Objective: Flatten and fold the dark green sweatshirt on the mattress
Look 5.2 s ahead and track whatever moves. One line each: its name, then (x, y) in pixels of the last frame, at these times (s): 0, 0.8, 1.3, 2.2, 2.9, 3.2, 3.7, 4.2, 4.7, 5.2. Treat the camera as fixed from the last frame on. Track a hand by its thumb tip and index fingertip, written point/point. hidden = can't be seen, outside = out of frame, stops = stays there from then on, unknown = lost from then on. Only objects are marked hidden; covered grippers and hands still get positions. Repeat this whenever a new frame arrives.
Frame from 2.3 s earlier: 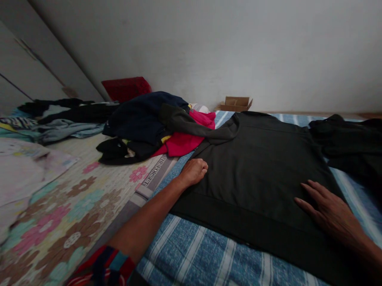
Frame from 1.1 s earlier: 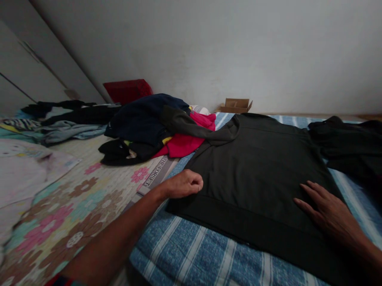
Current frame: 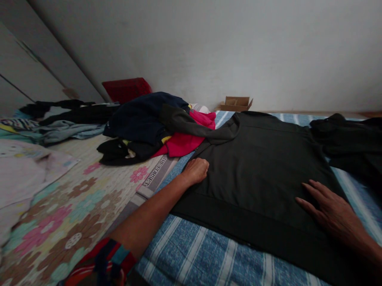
left hand: (205, 170)/(205, 174) (197, 180)/(197, 184) outside (236, 181)/(236, 171) (249, 168)/(238, 155) (253, 168)/(241, 154) (253, 167)/(240, 153) (264, 160)/(250, 148) (268, 153)/(254, 143) (299, 154)/(283, 144)
right hand: (300, 201)/(298, 188) (300, 200)/(297, 187) (298, 198)/(300, 185) (292, 193)/(296, 180) (290, 190)/(293, 177) (290, 189)/(293, 176) stops

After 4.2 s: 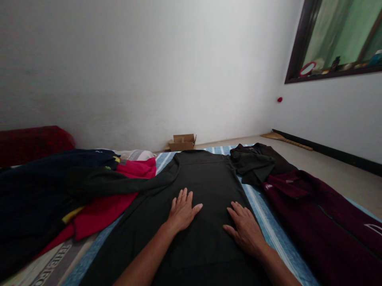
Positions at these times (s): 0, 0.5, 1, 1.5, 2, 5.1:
left hand: (201, 204)/(191, 193) (207, 194)/(197, 186) (228, 187)/(218, 180) (228, 187)/(218, 180) unknown

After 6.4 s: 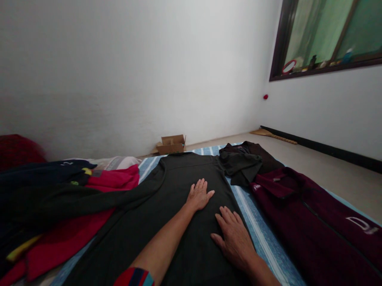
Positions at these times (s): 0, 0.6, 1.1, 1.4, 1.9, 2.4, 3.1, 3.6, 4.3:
dark green sweatshirt: (190, 217) (190, 217) (190, 217) (190, 217) (190, 217) (190, 217) (188, 209) (185, 208) (192, 214)

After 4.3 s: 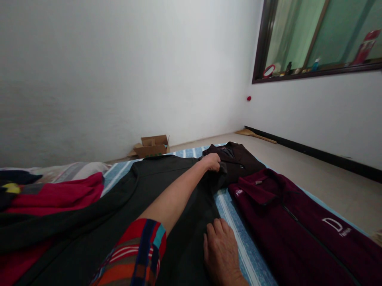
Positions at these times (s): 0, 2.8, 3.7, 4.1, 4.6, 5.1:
dark green sweatshirt: (173, 226) (123, 270) (121, 276) (119, 276) (117, 280) (115, 274)
left hand: (217, 169)/(219, 166) (117, 169)/(115, 166) (158, 242)/(156, 243) (160, 254)/(158, 231) (153, 260)/(157, 245) (154, 262)/(161, 245)
right hand: (209, 234)/(205, 235) outside/(153, 285) (157, 285)/(153, 281) (154, 283)/(151, 277) outside/(175, 269) outside

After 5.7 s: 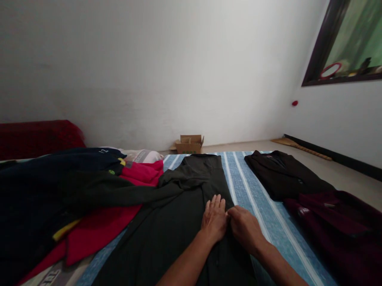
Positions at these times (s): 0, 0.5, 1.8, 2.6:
dark green sweatshirt: (188, 218) (186, 211) stops
right hand: (233, 217)/(228, 220) (222, 188)/(217, 186) (209, 172)/(213, 167) (210, 172)/(215, 167)

